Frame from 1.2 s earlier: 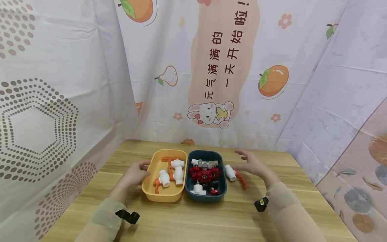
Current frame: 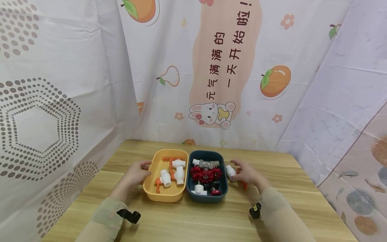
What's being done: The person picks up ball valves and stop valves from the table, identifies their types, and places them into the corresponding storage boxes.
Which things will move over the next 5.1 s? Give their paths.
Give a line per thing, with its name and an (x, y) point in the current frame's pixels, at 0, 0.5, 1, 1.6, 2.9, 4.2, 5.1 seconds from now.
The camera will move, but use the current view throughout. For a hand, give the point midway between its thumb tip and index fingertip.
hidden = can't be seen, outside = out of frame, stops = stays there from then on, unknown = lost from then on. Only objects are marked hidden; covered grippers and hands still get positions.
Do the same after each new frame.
white ball valve with orange handle: (232, 173) (232, 173) (231, 173) (232, 171) (237, 163) (237, 157) (226, 155)
right hand: (230, 171) (229, 173) (228, 173) (229, 173) (234, 164) (233, 157) (222, 156)

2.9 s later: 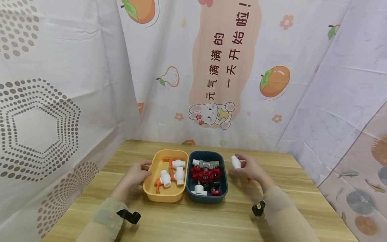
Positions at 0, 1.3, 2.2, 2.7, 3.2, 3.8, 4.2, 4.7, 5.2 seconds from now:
white ball valve with orange handle: (236, 163) (236, 157) (226, 155) (217, 155) (208, 156) (198, 157) (191, 156) (181, 159) (174, 163)
right hand: (234, 164) (233, 157) (222, 156) (213, 156) (204, 156) (193, 156) (186, 157) (175, 160) (167, 163)

